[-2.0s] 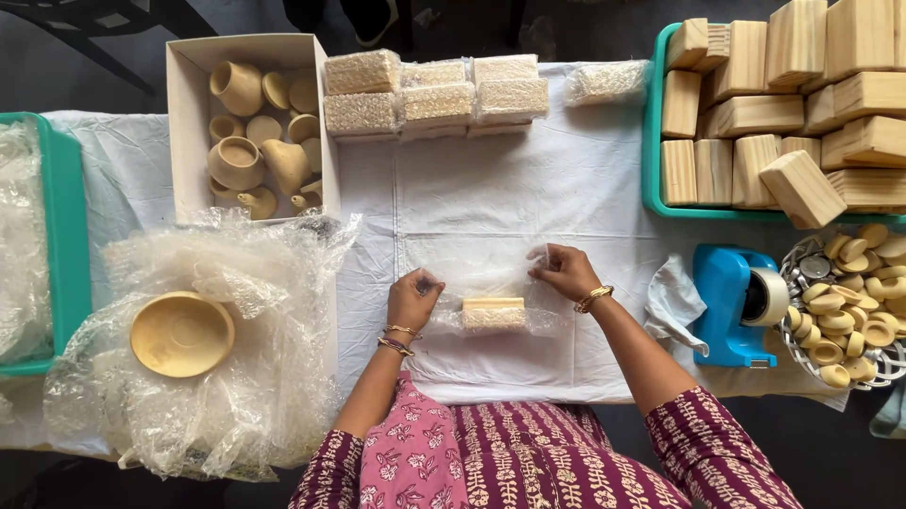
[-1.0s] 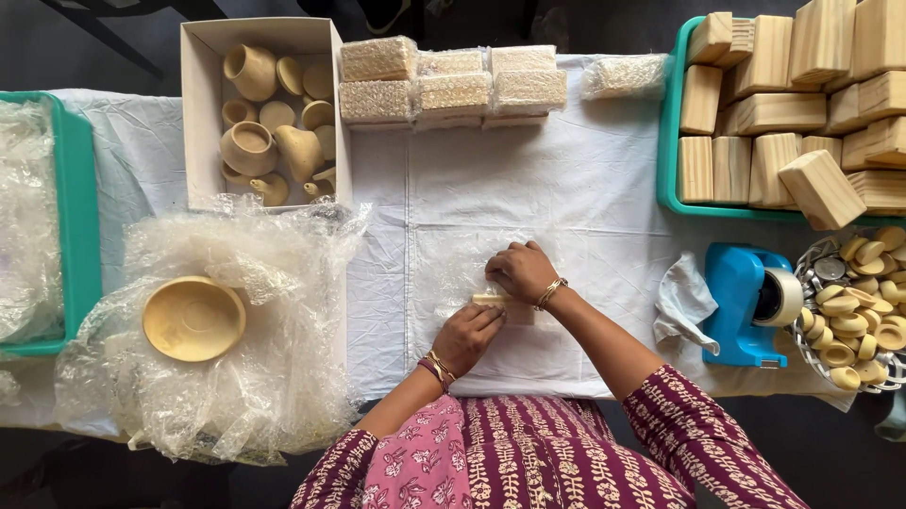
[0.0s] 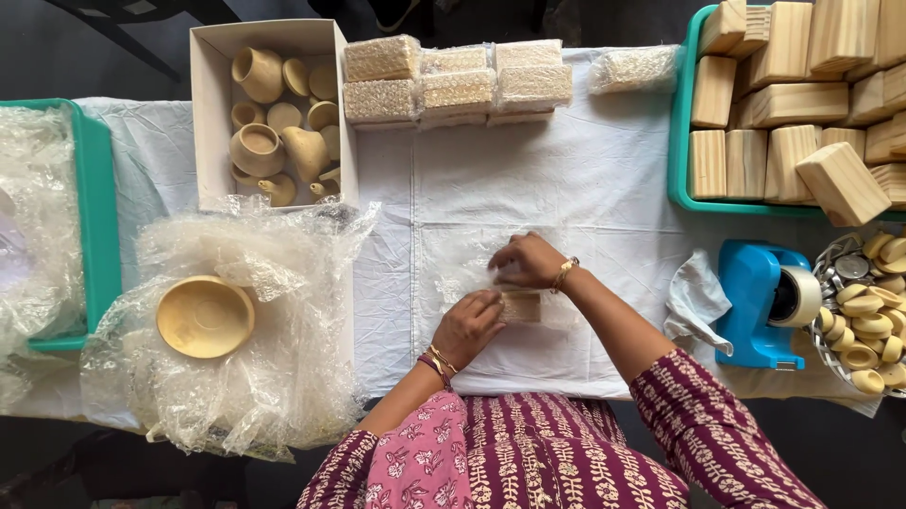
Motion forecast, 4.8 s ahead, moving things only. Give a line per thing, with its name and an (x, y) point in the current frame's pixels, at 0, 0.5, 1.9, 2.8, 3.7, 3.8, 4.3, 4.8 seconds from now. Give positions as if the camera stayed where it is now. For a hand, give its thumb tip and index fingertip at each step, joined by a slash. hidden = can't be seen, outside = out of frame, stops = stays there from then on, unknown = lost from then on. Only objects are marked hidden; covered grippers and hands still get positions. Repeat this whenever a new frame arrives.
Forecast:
small wooden block: (511, 305) (517, 262) stops
clear bubble wrap sheet: (498, 283) (506, 282) (509, 238) (515, 237) (518, 250) (517, 250) (519, 257) (521, 260)
left hand: (501, 325)/(500, 304) (489, 301)/(463, 260) (459, 261)/(460, 242) (475, 225)/(468, 193) (471, 233)/(474, 226) (470, 233)/(483, 227) (499, 264)/(500, 227) (494, 262)/(497, 258)
right hand: (500, 273)/(494, 265) (541, 247)/(556, 224) (548, 229)/(544, 214) (560, 220)/(568, 196) (567, 229)/(560, 225) (568, 230)/(553, 229) (532, 278)/(550, 254) (536, 278)/(544, 254)

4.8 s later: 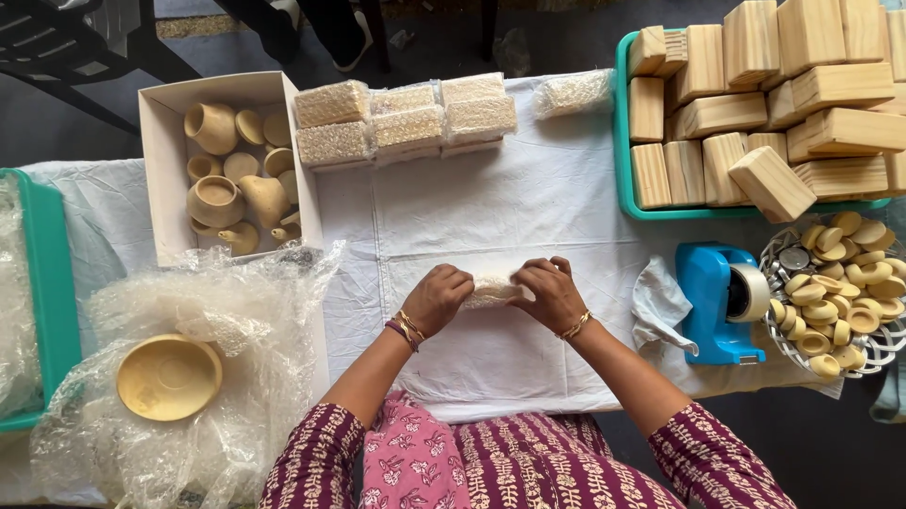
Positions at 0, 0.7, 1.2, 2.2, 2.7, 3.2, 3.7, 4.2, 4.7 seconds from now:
small wooden block: (491, 290) (489, 284) (490, 287) (493, 273) (493, 269) (491, 274) stops
clear bubble wrap sheet: (491, 288) (489, 284) (491, 287) (499, 272) (500, 268) (497, 275) (497, 281) (492, 274) (493, 274)
strip of clear tape: hidden hidden hidden hidden (754, 319) (723, 356) (614, 316) (499, 274) hidden
left hand: (465, 293)/(468, 288) (487, 300)/(482, 272) (476, 286)/(480, 280) (487, 298)/(486, 283) (485, 296)/(483, 281) (486, 299)/(484, 282) (487, 299)/(490, 267) (473, 299)/(492, 274) (475, 298)/(494, 275)
right hand: (508, 304)/(513, 279) (506, 297)/(502, 281) (503, 300)/(491, 273) (723, 313)/(726, 310) (748, 332)/(751, 335) (721, 356)/(720, 359) (694, 375)/(694, 379) (502, 270)/(506, 278) (513, 278)/(526, 300)

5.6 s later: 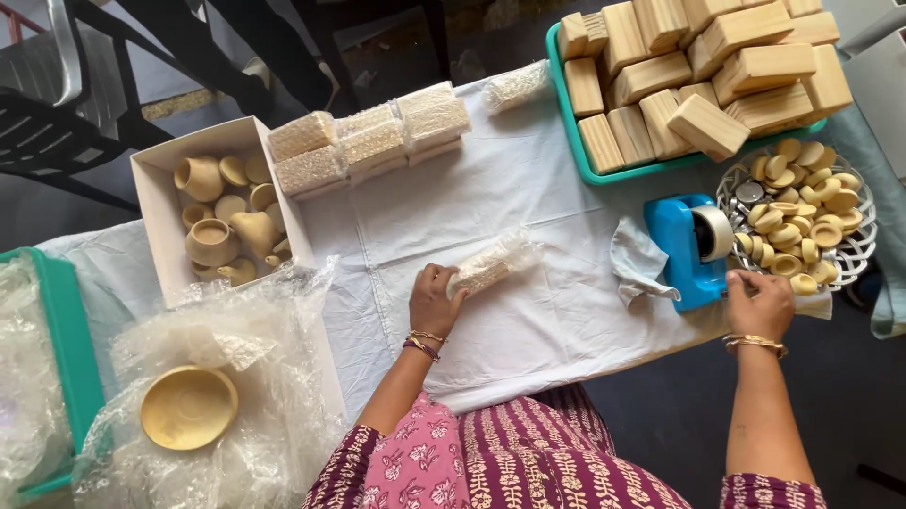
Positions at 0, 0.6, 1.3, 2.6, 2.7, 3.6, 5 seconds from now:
small wooden block: (480, 271) (480, 267) (479, 270) (459, 284) (457, 284) (469, 276) (477, 292)
clear bubble wrap sheet: (484, 269) (485, 265) (483, 267) (459, 284) (457, 284) (469, 276) (477, 292)
left hand: (467, 292)/(458, 267) (470, 298)/(468, 271) (462, 299)/(459, 275) (440, 297)/(413, 270) (423, 283)/(414, 270) (468, 263)/(442, 249) (445, 298)/(454, 277)
right hand: (726, 275)/(735, 276) (742, 282)/(742, 287) (571, 304)/(570, 302) (486, 298)/(454, 260) (482, 302)/(459, 265) (469, 308)/(460, 266) (473, 293)/(469, 279)

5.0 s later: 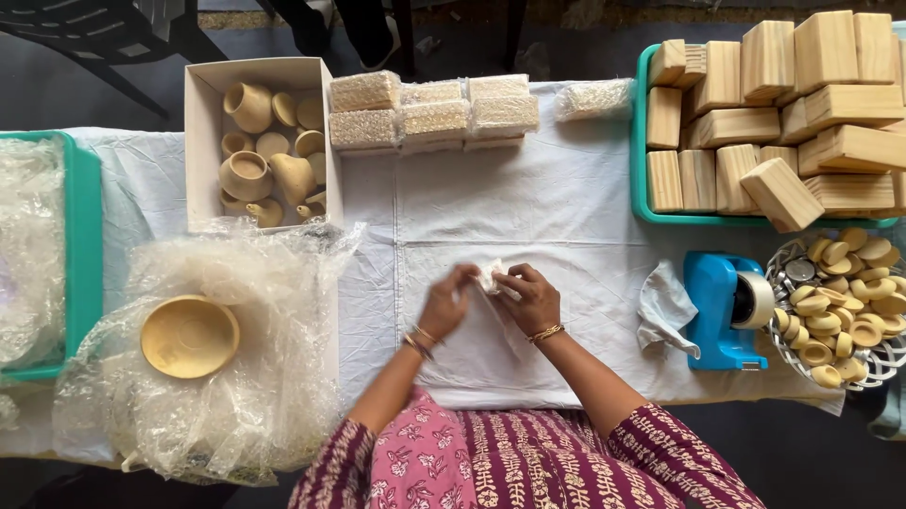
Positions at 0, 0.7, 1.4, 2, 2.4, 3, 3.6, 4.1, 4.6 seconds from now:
small wooden block: (500, 291) (501, 289) (500, 286) (516, 268) (519, 270) (517, 272) (516, 268) (527, 266) (524, 266)
clear bubble wrap sheet: (500, 291) (501, 289) (500, 286) (519, 268) (522, 269) (521, 271) (519, 268) (534, 265) (531, 265)
left hand: (466, 289)/(480, 270) (483, 272)/(477, 258) (485, 257)/(485, 254) (486, 257)/(479, 251) (496, 268)/(493, 263) (499, 277)/(503, 267) (502, 283)/(500, 263) (492, 279)/(506, 259) (489, 282)/(503, 259)
right hand: (495, 291)/(495, 276) (489, 292)/(504, 275) (496, 298)/(496, 274) (515, 280)/(492, 261) (512, 283)/(502, 252) (507, 283)/(502, 253) (512, 265)/(518, 265) (758, 315)/(762, 312) (793, 343)/(801, 351)

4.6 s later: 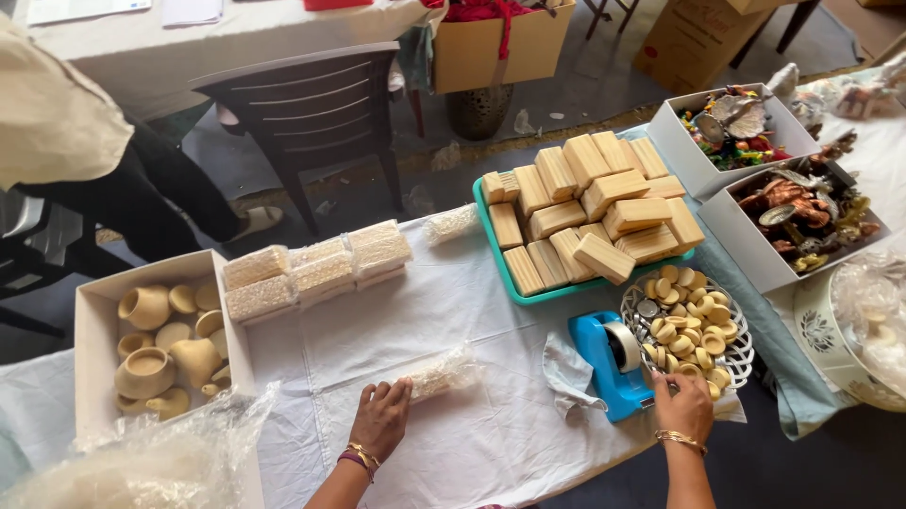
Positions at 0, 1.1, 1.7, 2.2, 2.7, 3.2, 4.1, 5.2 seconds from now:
small wooden block: (429, 380) (423, 376) (421, 381) (417, 379) (414, 385) (415, 381) (436, 402) (435, 412)
clear bubble wrap sheet: (435, 378) (429, 373) (427, 378) (419, 376) (416, 383) (418, 380) (435, 394) (433, 407)
strip of clear tape: (650, 363) (648, 397) (519, 386) (404, 377) hidden hidden hidden hidden
left hand: (401, 406)/(408, 380) (406, 397)/(409, 376) (407, 396)/(406, 379) (397, 402)/(399, 375) (399, 405)/(394, 378) (405, 393)/(405, 387) (442, 426)/(419, 406) (414, 378)/(416, 368)
right hand: (656, 374)/(666, 379) (658, 397)/(659, 396) (612, 423)/(612, 421) (405, 379)/(409, 380) (403, 381)/(417, 376) (434, 370)/(425, 365) (444, 388)/(453, 373) (436, 397)/(425, 387)

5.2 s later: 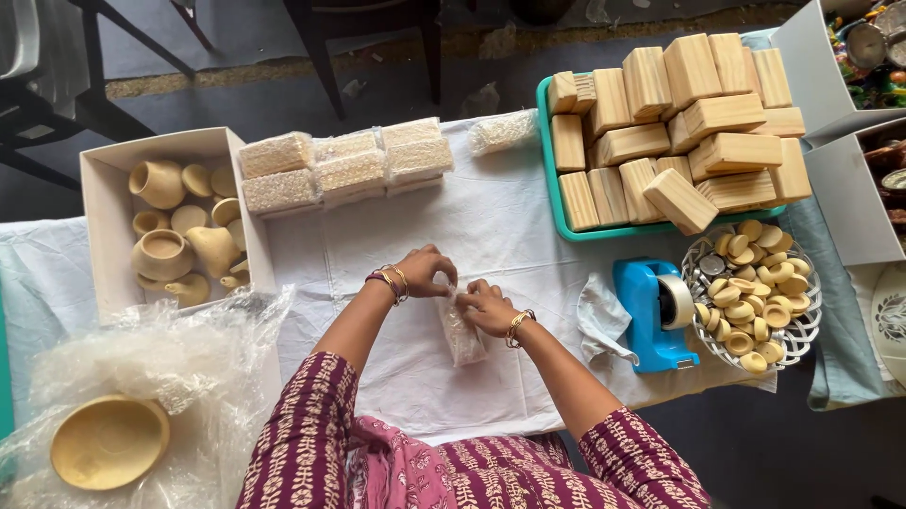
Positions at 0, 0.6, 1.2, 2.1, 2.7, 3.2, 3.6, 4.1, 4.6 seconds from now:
left hand: (446, 297)/(449, 286) (452, 274)/(434, 256) (432, 271)/(428, 245) (446, 286)/(448, 271) (452, 287)/(448, 282) (448, 285)/(446, 282) (456, 301)/(456, 298) (438, 322)/(447, 298) (453, 314)/(455, 298)
right hand: (466, 317)/(455, 303) (463, 320)/(449, 306) (460, 319)/(452, 285) (464, 324)/(451, 306) (458, 340)/(466, 285) (459, 343)/(451, 301) (460, 324)/(466, 275) (459, 324)/(457, 299) (463, 324)/(462, 304)

